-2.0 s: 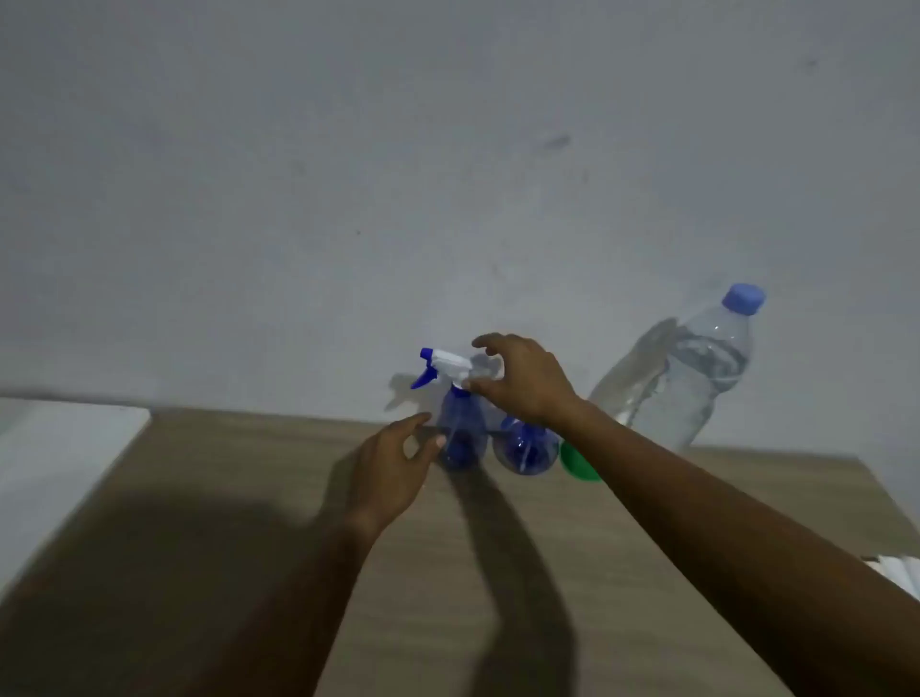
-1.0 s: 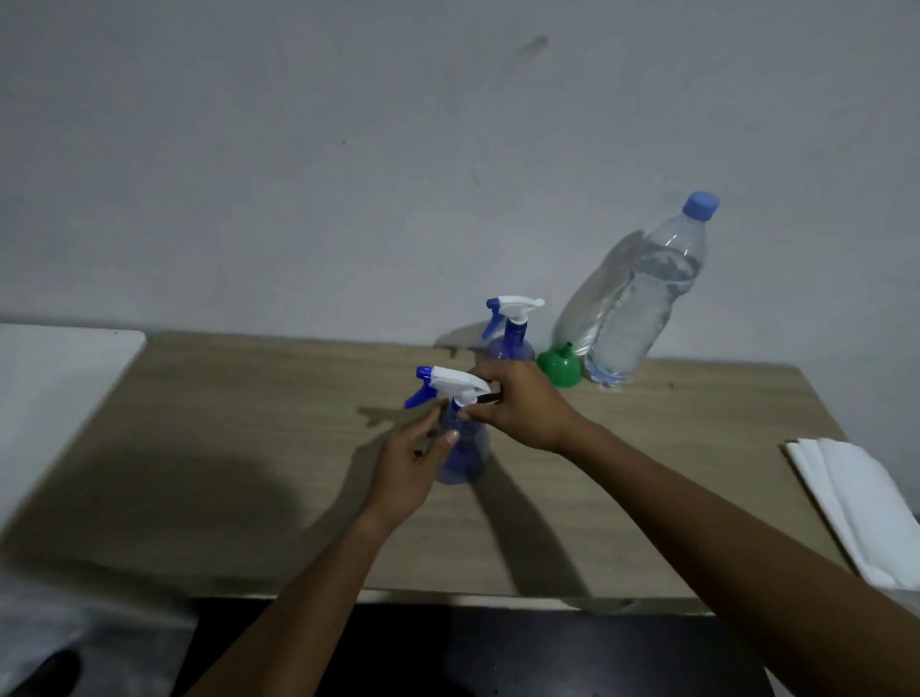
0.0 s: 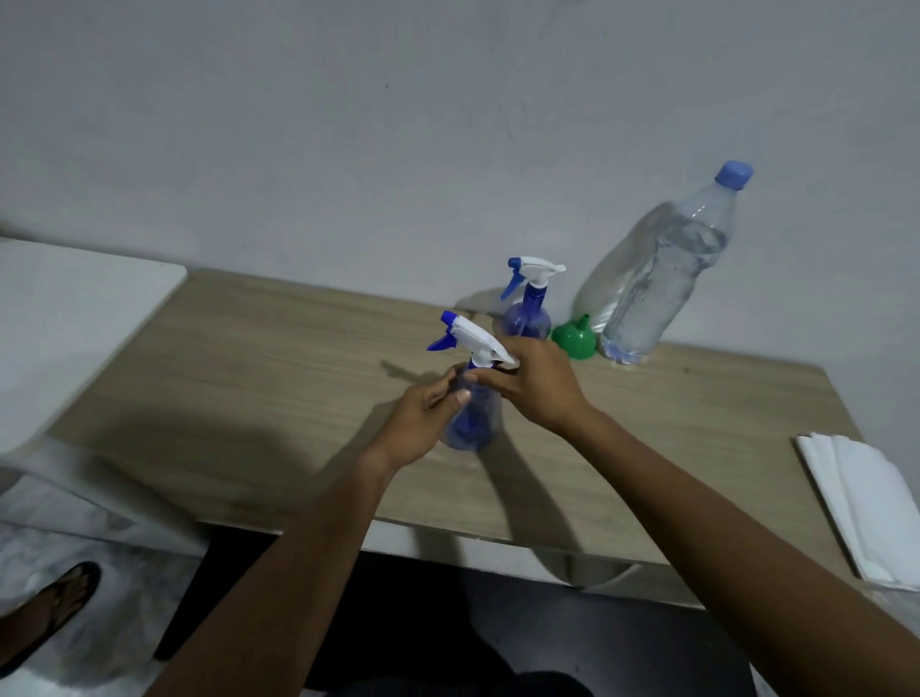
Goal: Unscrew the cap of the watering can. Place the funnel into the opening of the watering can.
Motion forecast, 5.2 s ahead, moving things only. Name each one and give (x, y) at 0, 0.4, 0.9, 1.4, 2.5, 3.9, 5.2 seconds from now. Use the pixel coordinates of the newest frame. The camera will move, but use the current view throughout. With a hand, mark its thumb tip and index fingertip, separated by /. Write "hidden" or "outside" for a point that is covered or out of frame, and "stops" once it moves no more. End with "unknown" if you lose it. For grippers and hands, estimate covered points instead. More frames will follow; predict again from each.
white and blue trigger spray cap: (476, 341) (479, 339) (472, 347) (473, 339) (472, 342) (507, 306) (483, 367)
right hand: (467, 373)/(493, 376) (481, 375)/(479, 370) (475, 374)/(479, 353) (461, 371)/(483, 342) (480, 377)/(479, 360) (513, 333)/(514, 317) (577, 327)/(591, 314)

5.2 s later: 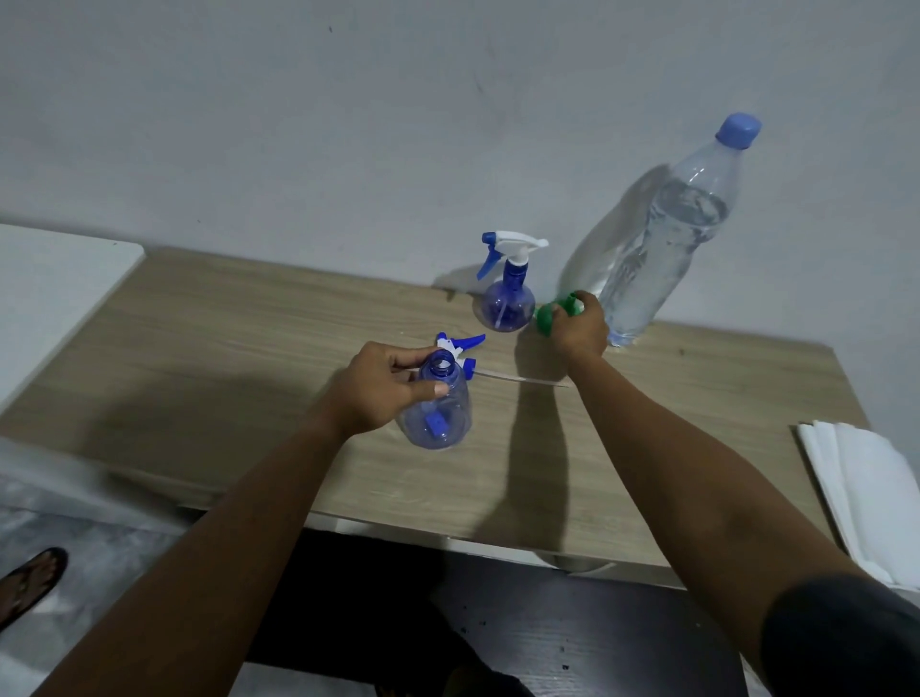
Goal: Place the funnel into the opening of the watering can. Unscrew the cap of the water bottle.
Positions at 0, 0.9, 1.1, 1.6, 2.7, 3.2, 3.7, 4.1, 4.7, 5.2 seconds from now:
translucent blue spray bottle body: (436, 407) (436, 408) (435, 409) (434, 408) (437, 413) (440, 415) (459, 417) stops
green plastic funnel: (558, 315) (555, 302) (538, 309) (522, 309) (441, 342) stops
large clear plastic water bottle: (666, 241) (666, 241) (666, 241) (666, 241) (666, 241) (666, 241) (666, 241) (666, 241) (689, 313) (623, 389)
light blue bottle cap: (737, 131) (737, 131) (737, 131) (737, 131) (737, 131) (737, 131) (737, 131) (737, 131) (800, 219) (725, 259)
left hand: (443, 390)/(448, 356) (446, 393)/(447, 357) (445, 392)/(449, 358) (444, 391)/(446, 360) (437, 393)/(446, 369) (442, 389)/(447, 365) (549, 433)/(528, 409) (712, 258)/(680, 226) (783, 286)/(737, 240) (692, 343)/(706, 292)
right hand: (562, 308)/(578, 293) (532, 342)/(553, 343) (522, 348)/(543, 340) (507, 347)/(510, 342) (452, 380)/(448, 351) (469, 385)/(469, 364) (606, 358)/(615, 343) (756, 131)/(775, 95) (757, 233)/(801, 209) (687, 281)/(716, 260)

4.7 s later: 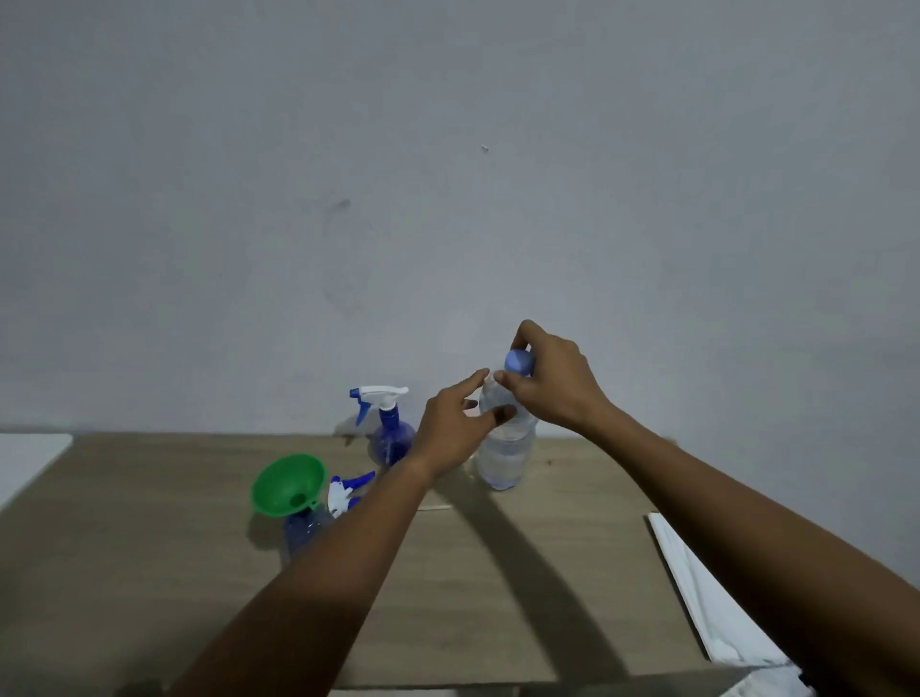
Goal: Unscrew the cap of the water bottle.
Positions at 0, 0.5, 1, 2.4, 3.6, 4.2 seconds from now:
large clear plastic water bottle: (506, 431) (447, 503) (426, 489) stops
light blue bottle cap: (517, 362) (441, 401) (411, 394) (407, 398) stops
left hand: (518, 408)/(499, 377) (443, 459)/(451, 421) (422, 442)/(424, 404) (418, 447)/(418, 408) stops
right hand: (496, 374)/(516, 356) (422, 417)/(440, 400) (396, 405)/(418, 395) (386, 403)/(423, 395) (394, 404)/(423, 384) (396, 404)/(419, 387)

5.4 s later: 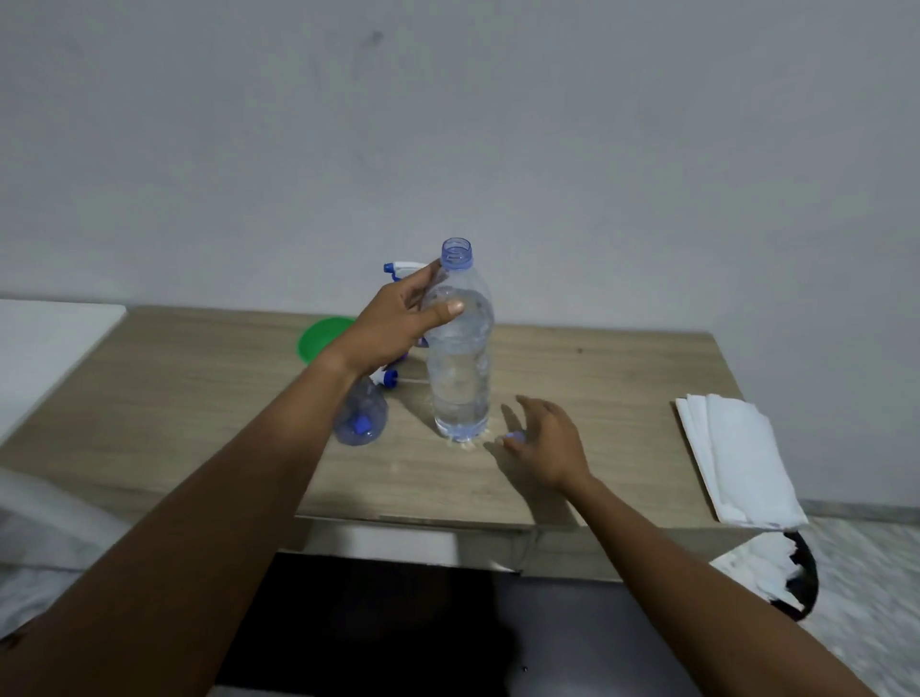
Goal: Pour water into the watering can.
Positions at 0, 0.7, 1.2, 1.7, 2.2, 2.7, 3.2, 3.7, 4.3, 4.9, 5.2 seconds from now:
large clear plastic water bottle: (460, 349) (419, 354) (390, 368) (416, 396) (433, 410) (452, 414) (461, 408) (464, 404) (462, 405) (464, 404) (439, 383)
left hand: (458, 307)/(457, 265) (310, 407)/(294, 370) (352, 402)/(331, 367) (357, 398)/(347, 375) stops
right hand: (495, 439)/(516, 398) (410, 367)/(460, 305) (391, 375)/(429, 310) (414, 397)/(415, 334) (417, 407)/(386, 347) (424, 415)/(399, 363) (433, 407)/(410, 368) (437, 403)/(408, 364) (436, 403)/(411, 365) (435, 401)/(409, 360) (434, 382)/(416, 330)

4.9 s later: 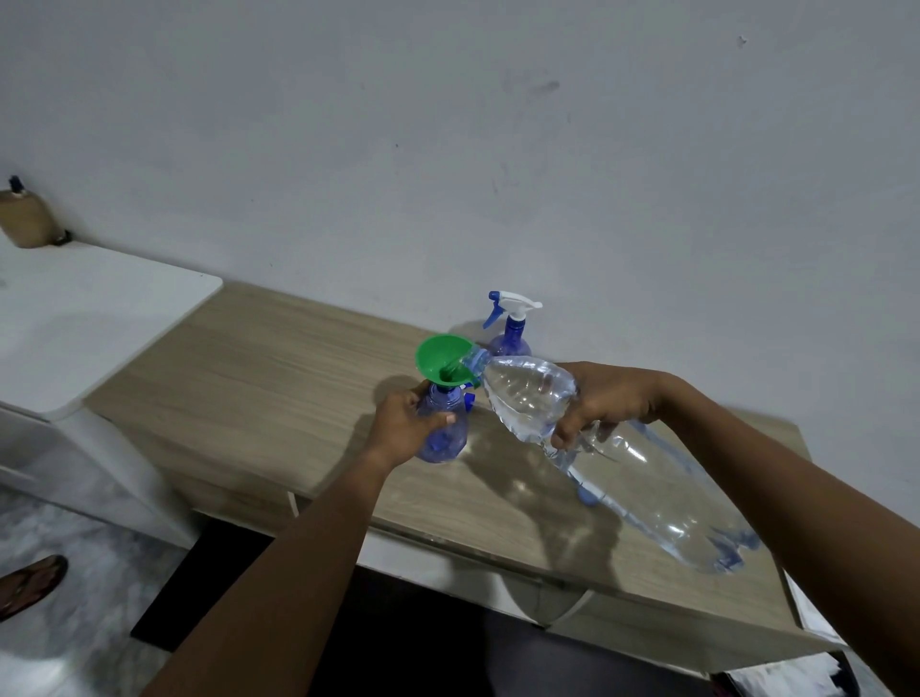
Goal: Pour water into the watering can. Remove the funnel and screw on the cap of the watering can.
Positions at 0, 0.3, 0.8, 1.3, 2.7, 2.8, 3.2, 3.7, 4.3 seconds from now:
translucent blue spray bottle body: (443, 425) (443, 425) (443, 426) (444, 424) (434, 442) (433, 441) (419, 430) (411, 429) (408, 427)
green plastic funnel: (446, 361) (446, 361) (446, 361) (446, 361) (458, 374) (464, 366) (479, 391) (481, 444) (477, 448)
large clear plastic water bottle: (609, 456) (585, 429) (569, 371) (580, 378) (576, 368) stops
left hand: (449, 422)/(443, 396) (450, 422)/(444, 396) (450, 422)/(444, 395) (447, 425)/(450, 399) (432, 438)/(441, 401) (434, 440)/(442, 403) (417, 432)/(426, 390) (409, 431)/(417, 392) (409, 428)/(416, 389)
right hand: (554, 442)/(522, 393) (552, 421)/(540, 366) (544, 379)/(587, 334) (549, 383)/(603, 337) (435, 412)/(468, 361) (439, 403)/(471, 352) (452, 420)/(489, 371) (453, 467)/(492, 415) (445, 464)/(488, 421)

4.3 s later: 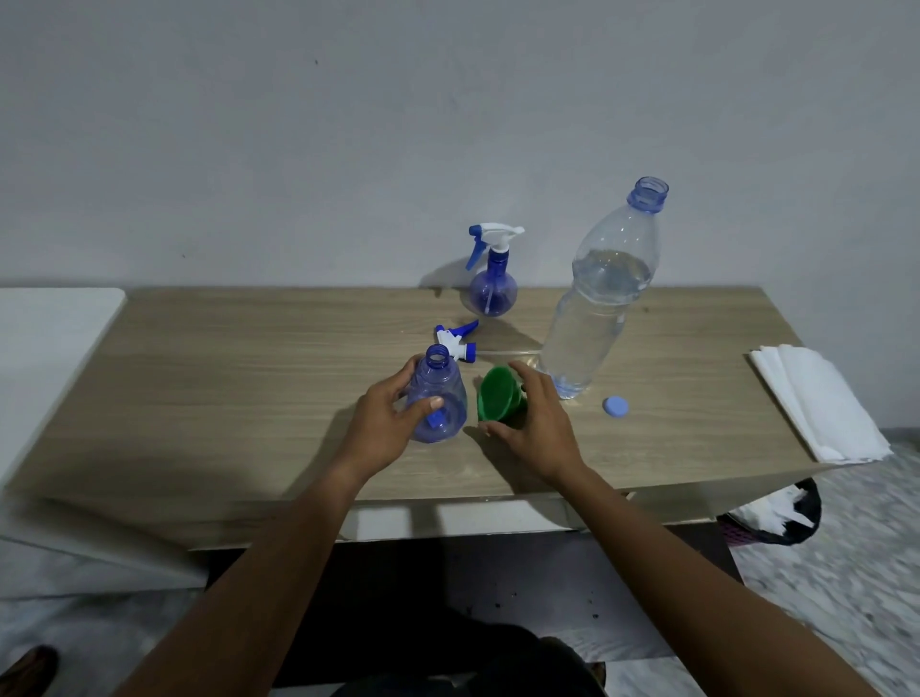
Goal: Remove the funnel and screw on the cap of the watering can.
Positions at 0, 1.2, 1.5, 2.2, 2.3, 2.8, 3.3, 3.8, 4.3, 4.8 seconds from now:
white and blue trigger spray cap: (453, 342) (434, 302) (458, 196) (431, 313) (434, 312) (429, 323) (440, 322) (432, 321) (441, 325) (452, 322)
right hand: (482, 424)/(510, 368) (444, 322)/(441, 311) (464, 237)/(451, 210) (439, 340)/(430, 326) (438, 340)/(427, 324) (425, 354)/(423, 330) (438, 355)/(429, 334) (436, 351)/(438, 344) (441, 359)/(437, 344) (413, 366)/(446, 345)

